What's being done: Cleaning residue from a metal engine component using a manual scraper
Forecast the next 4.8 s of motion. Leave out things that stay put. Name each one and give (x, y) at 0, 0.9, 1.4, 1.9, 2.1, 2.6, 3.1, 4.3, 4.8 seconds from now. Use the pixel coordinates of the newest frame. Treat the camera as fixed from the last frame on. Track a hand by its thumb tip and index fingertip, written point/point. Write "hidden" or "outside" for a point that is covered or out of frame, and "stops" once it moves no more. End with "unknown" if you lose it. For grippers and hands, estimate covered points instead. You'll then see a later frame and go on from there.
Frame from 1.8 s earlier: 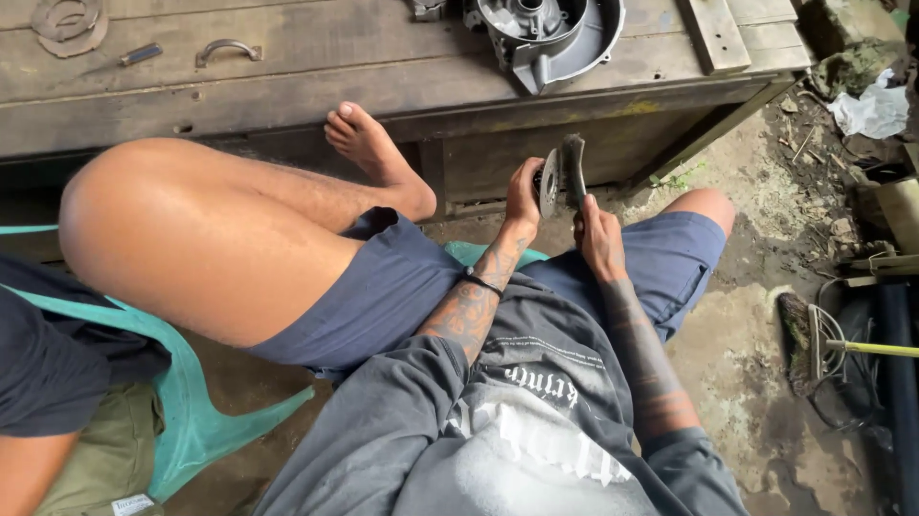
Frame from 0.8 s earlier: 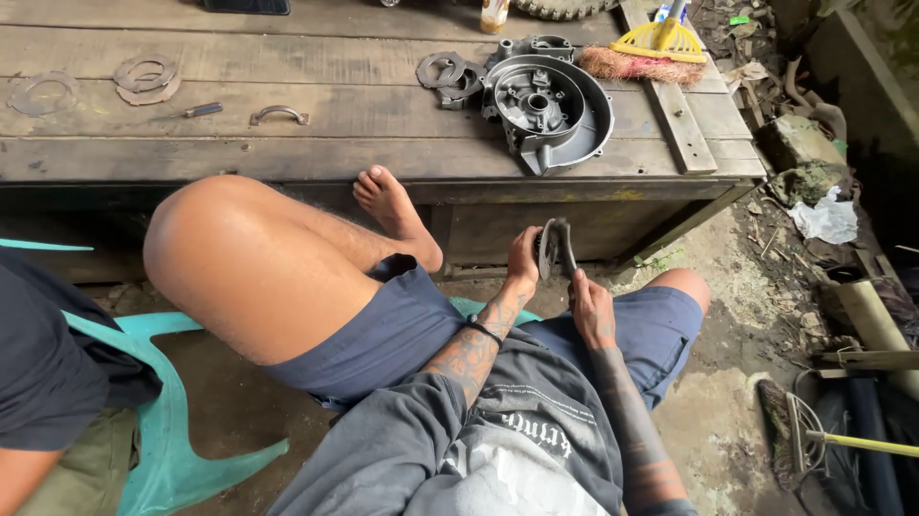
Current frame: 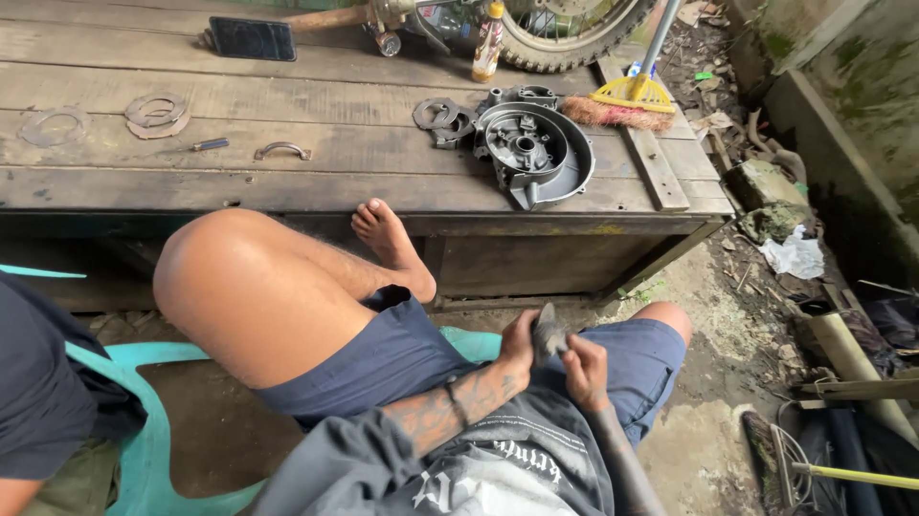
round metal gear with flat disc: (544, 330) (497, 308) (499, 315) (499, 310) (499, 293) (514, 238) (533, 252) (535, 257) (513, 256)
dark-handled wire brush scraper: (556, 341) (540, 293) (529, 303) (516, 327) (549, 297) (552, 245) (564, 276) (572, 265) (530, 271)
left hand: (538, 307)/(547, 321) (481, 296)/(492, 303) (486, 294)/(491, 305) (482, 289)/(485, 301) (482, 269)/(488, 282) (510, 210)/(518, 224) (527, 224)/(535, 236) (526, 233)/(537, 241) (510, 236)/(521, 241)
right hand: (568, 347)/(573, 363) (549, 319)/(553, 341) (543, 328)/(546, 348) (530, 340)/(542, 356) (563, 307)/(558, 333) (566, 269)/(558, 298) (579, 287)/(570, 311) (578, 283)/(562, 311) (548, 291)/(544, 320)

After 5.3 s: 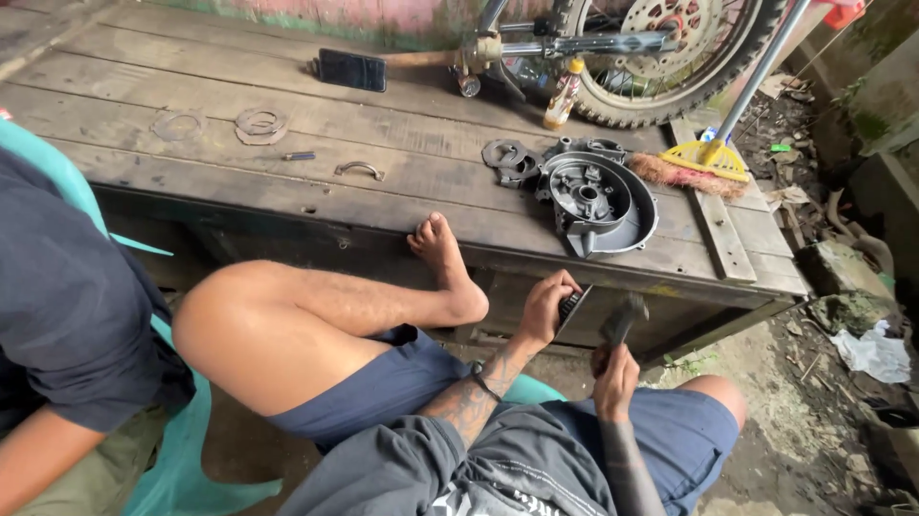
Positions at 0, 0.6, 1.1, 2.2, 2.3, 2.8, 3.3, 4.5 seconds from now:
dark-handled wire brush scraper: (620, 324) (572, 330) (575, 329) (567, 326) (581, 316) (574, 314) (569, 326) (589, 327)
left hand: (569, 283)/(581, 288) (561, 283)/(572, 292) (562, 286)/(573, 294) (558, 277)/(567, 296) (554, 278)/(563, 296) (562, 282)/(565, 297) (569, 281)/(579, 287) (577, 291)/(584, 291)
right hand: (618, 334)/(594, 358) (583, 344)/(572, 372) (581, 345)/(566, 373) (577, 345)/(567, 373) (594, 341)/(578, 368) (580, 342)/(568, 371) (584, 340)/(570, 368) (594, 338)/(578, 367)

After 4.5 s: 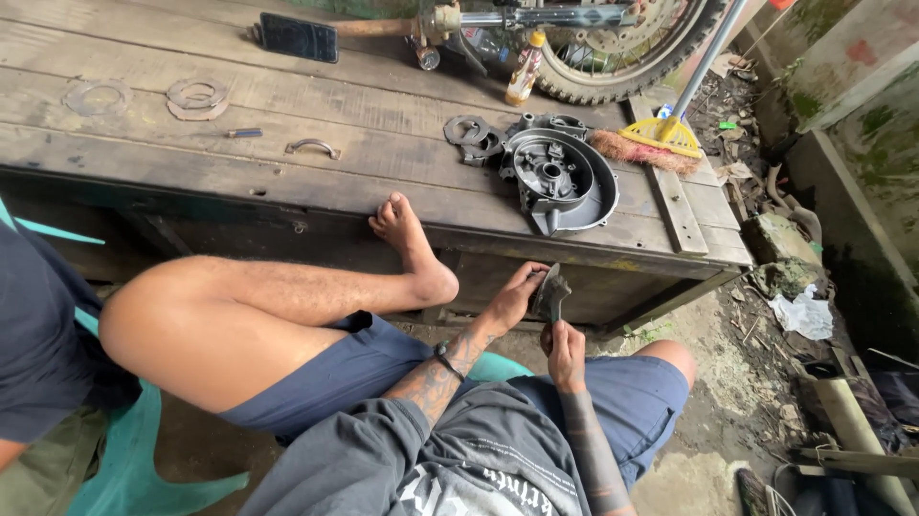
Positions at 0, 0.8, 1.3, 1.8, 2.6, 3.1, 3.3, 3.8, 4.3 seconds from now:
round metal gear with flat disc: (544, 290) (553, 283) (553, 284) (554, 277) stops
dark-handled wire brush scraper: (556, 302) (573, 288) (573, 287) (574, 285) (576, 287) (568, 281) (572, 279) (572, 292) (573, 291)
left hand: (543, 267)/(551, 267) (551, 291)/(553, 267) (557, 290)/(557, 263) (560, 286)/(557, 262) (564, 294)/(557, 266) (559, 290)/(554, 262) stops
right hand: (560, 313)/(545, 342) (573, 303)/(556, 332) (577, 305)/(559, 334) (577, 306)/(560, 332) (586, 307)/(560, 336) (580, 305)/(557, 334) stops

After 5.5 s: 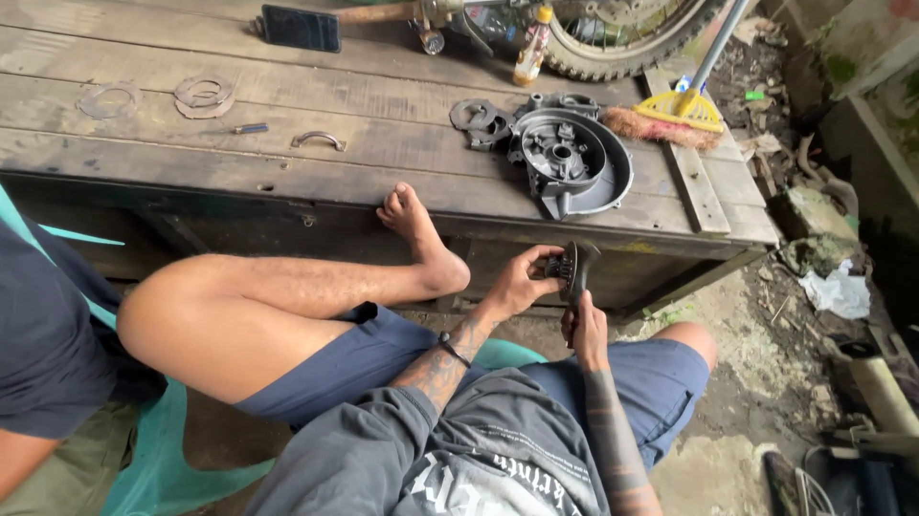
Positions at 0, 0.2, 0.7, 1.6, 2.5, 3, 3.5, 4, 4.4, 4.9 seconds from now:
dark-handled wire brush scraper: (580, 272) (583, 275) (579, 275) (627, 289) (581, 282) (590, 280) (595, 292) (594, 298) (590, 283) (591, 284)
left hand: (567, 285)/(561, 250) (568, 284)/(562, 248) (568, 280)/(560, 245) (563, 277)/(561, 248) (566, 285)/(567, 256) (570, 287)/(572, 260) (572, 292)/(575, 261) (571, 287)/(573, 258) (572, 292)/(575, 262) (574, 295)/(578, 265)
right hand: (592, 294)/(569, 326) (589, 292)/(568, 324) (588, 296)/(570, 330) (615, 298)/(590, 323) (591, 302)/(573, 339) (599, 307)/(580, 332) (603, 306)/(578, 337) stops

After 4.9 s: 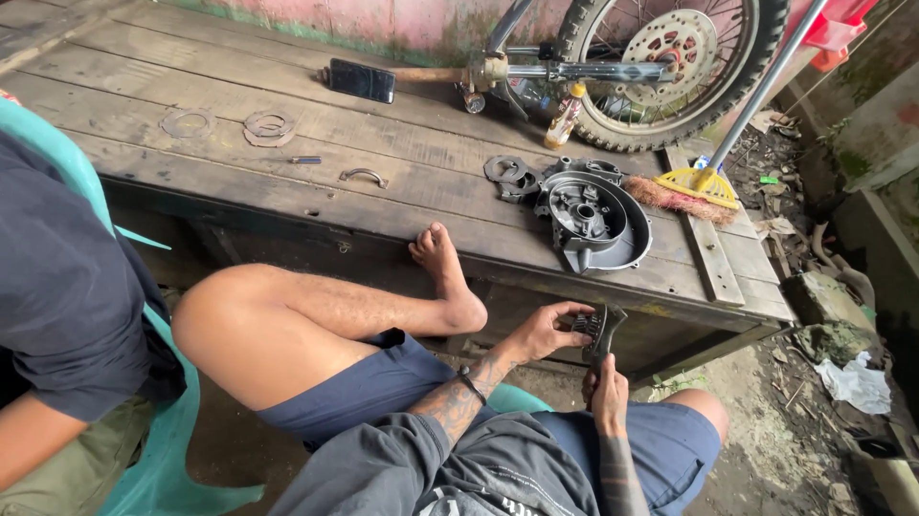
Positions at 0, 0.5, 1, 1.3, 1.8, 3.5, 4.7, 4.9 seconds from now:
left hand: (592, 343)/(597, 315) (590, 343)/(596, 316) (591, 343)/(597, 317) (591, 341)/(598, 314) (592, 342)/(601, 317) (586, 331)/(582, 300) (586, 333)/(592, 308) (586, 339)/(592, 315)
right hand: (617, 358)/(592, 393) (618, 358)/(594, 392) (619, 364)/(593, 389) (622, 361)/(593, 391) (620, 365)/(594, 393) (820, 417)/(791, 423) (612, 362)/(594, 389) (614, 365)/(597, 392)

